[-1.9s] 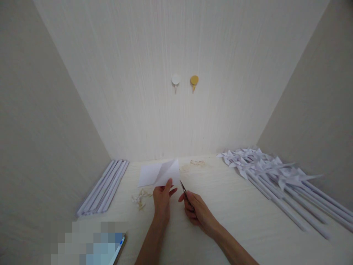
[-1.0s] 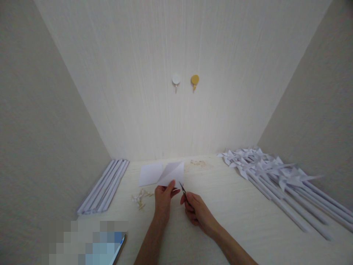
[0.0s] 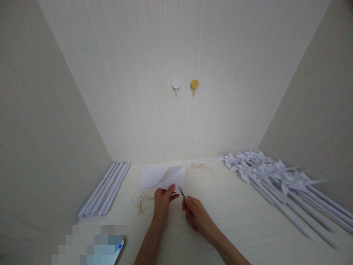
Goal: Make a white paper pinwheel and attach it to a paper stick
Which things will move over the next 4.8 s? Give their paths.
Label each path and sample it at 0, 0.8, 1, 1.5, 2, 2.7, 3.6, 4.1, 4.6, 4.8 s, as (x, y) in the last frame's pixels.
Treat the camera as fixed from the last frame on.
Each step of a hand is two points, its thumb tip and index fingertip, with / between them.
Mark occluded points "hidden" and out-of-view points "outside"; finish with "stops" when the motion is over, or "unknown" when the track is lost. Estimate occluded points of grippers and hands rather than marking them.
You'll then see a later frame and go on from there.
creased white paper square: (174, 178) (178, 181) (178, 180) (179, 181) (182, 185) (182, 186) (183, 183) (187, 181) (164, 175) (165, 176)
small dark thread snips: (183, 195) (184, 194) (184, 194) (185, 194) (186, 192) (186, 192) (199, 191) (207, 187) (191, 188) (184, 193)
left hand: (176, 184)/(174, 187) (178, 184)/(179, 190) (179, 184)/(178, 190) (179, 186)/(179, 190) (183, 189)/(183, 191) (184, 190)/(184, 189) (185, 190)/(183, 189) (185, 190)/(182, 195) (171, 183)/(173, 188) (174, 184)/(176, 186)
right hand: (184, 195)/(184, 208) (186, 194)/(185, 208) (185, 194)/(184, 208) (185, 194)/(184, 207) (187, 193)/(185, 206) (187, 193)/(186, 206) (188, 193)/(191, 196) (197, 187)/(200, 193) (193, 191)/(186, 194) (188, 195)/(182, 201)

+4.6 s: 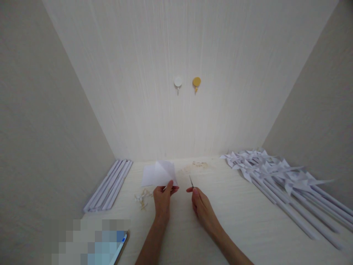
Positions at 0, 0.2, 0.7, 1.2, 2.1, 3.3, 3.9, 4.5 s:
creased white paper square: (165, 173) (166, 173) (169, 174) (170, 174) (175, 174) (181, 178) (176, 176) (185, 178)
small dark thread snips: (192, 185) (186, 190) (185, 190) (186, 190) (186, 191) (189, 190) (187, 191) (203, 194)
left hand: (173, 180)/(174, 186) (175, 181)/(177, 184) (179, 182)/(180, 183) (179, 183)/(181, 184) (181, 184)/(182, 189) (187, 187)/(187, 194) (183, 184)/(183, 186) (191, 188)/(191, 192)
right hand: (194, 188)/(187, 191) (189, 192)/(183, 199) (187, 194)/(183, 201) (187, 194)/(184, 202) (189, 193)/(186, 203) (191, 192)/(189, 203) (190, 192)/(186, 202) (195, 192)/(195, 199)

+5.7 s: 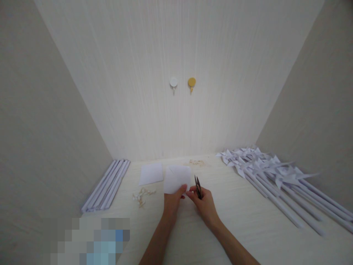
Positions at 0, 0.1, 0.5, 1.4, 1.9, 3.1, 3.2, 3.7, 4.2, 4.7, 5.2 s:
creased white paper square: (178, 180) (178, 180) (178, 179) (204, 171) (203, 172) (217, 179) (218, 181) (215, 180) (218, 182) (220, 185) (220, 187)
small dark thread snips: (199, 188) (199, 188) (199, 186) (227, 198) (221, 194) (239, 190) (240, 190) (242, 189) (238, 191) stops
left hand: (185, 185)/(182, 182) (186, 185)/(182, 183) (186, 185)/(182, 181) (214, 177)/(212, 176) (214, 178)/(213, 178) (223, 185)/(220, 187) (219, 185)/(218, 188) (221, 183)/(217, 182) (222, 184)/(220, 188) (225, 188)/(224, 190) (226, 188)/(225, 192)
right hand: (187, 192)/(189, 195) (187, 191)/(190, 195) (188, 189)/(191, 194) (227, 195)/(223, 206) (221, 195)/(224, 208) (228, 191)/(231, 198) (228, 190)/(232, 197) (230, 190)/(229, 192) (223, 193)/(226, 198) (223, 193)/(232, 201) (226, 190)/(233, 200)

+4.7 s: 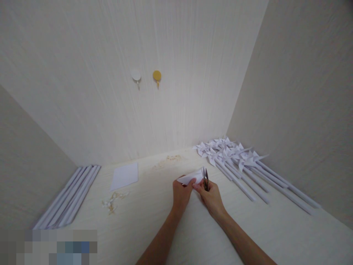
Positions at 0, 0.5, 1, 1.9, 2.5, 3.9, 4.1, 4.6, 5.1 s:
creased white paper square: (191, 177) (191, 179) (190, 176) (188, 175) (177, 167) (179, 169) (179, 169) (195, 168) (193, 177)
small dark thread snips: (206, 180) (206, 179) (206, 179) (205, 179) (199, 182) (193, 181) (203, 181) (214, 176) (217, 175)
left hand: (195, 179)/(195, 181) (195, 180)/(195, 183) (194, 177)/(193, 180) (193, 176)/(193, 181) (185, 171)/(183, 169) (184, 171)/(183, 170) (187, 173)/(183, 169) (190, 173)/(190, 176) (197, 181)/(195, 178)
right hand: (193, 184)/(201, 189) (195, 180)/(202, 189) (196, 180)/(200, 188) (197, 179)/(198, 188) (200, 178)/(195, 188) (193, 184)/(197, 196) (193, 183)/(196, 188) (202, 178)/(206, 183) (207, 175)/(207, 180)

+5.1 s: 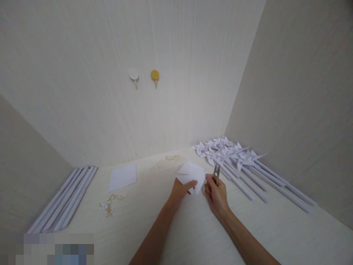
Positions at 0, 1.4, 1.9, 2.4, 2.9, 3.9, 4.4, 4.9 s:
creased white paper square: (191, 177) (176, 168) (175, 167) (176, 167) (176, 168) (190, 173) (194, 175) (186, 172)
small dark thread snips: (216, 175) (198, 182) (191, 184) (193, 182) (192, 182) (204, 181) (217, 175) (207, 178)
left hand: (196, 181)/(194, 178) (185, 171)/(185, 172) (183, 170)/(184, 171) (184, 171)/(186, 173) (184, 170)/(185, 172) (186, 171)/(188, 174) (197, 181)/(196, 181) (193, 177)/(189, 175)
right hand: (206, 175)/(206, 180) (199, 178)/(195, 188) (192, 185)/(194, 196) (193, 184)/(194, 195) (192, 184)/(195, 195) (193, 185)/(199, 190) (205, 175)/(211, 182) (196, 181)/(197, 182)

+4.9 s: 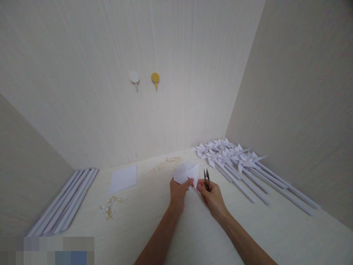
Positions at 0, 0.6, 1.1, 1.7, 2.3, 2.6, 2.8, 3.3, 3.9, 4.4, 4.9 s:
creased white paper square: (187, 174) (189, 176) (190, 177) (191, 176) (191, 177) (185, 173) (174, 167) (178, 168) (178, 168) (180, 169) (176, 168)
small dark thread snips: (207, 180) (207, 181) (206, 181) (207, 181) (208, 180) (204, 174) (196, 181) (193, 182) (194, 182) (194, 183) (200, 186)
left hand: (193, 179)/(190, 177) (195, 181)/(188, 175) (196, 181)/(194, 179) (195, 180)/(194, 184) (196, 180)/(195, 184) (192, 177)/(191, 178) (182, 171)/(181, 171) (186, 171)/(185, 171) (187, 172)/(186, 173) (187, 173)/(187, 174) (184, 173)/(183, 173)
right hand: (197, 183)/(197, 184) (194, 185)/(197, 189) (195, 182)/(201, 191) (196, 182)/(197, 188) (198, 181)/(198, 188) (202, 179)/(197, 186) (198, 183)/(195, 193) (194, 185)/(197, 196) (195, 185)/(198, 196) (194, 185)/(197, 195) (191, 188)/(198, 193)

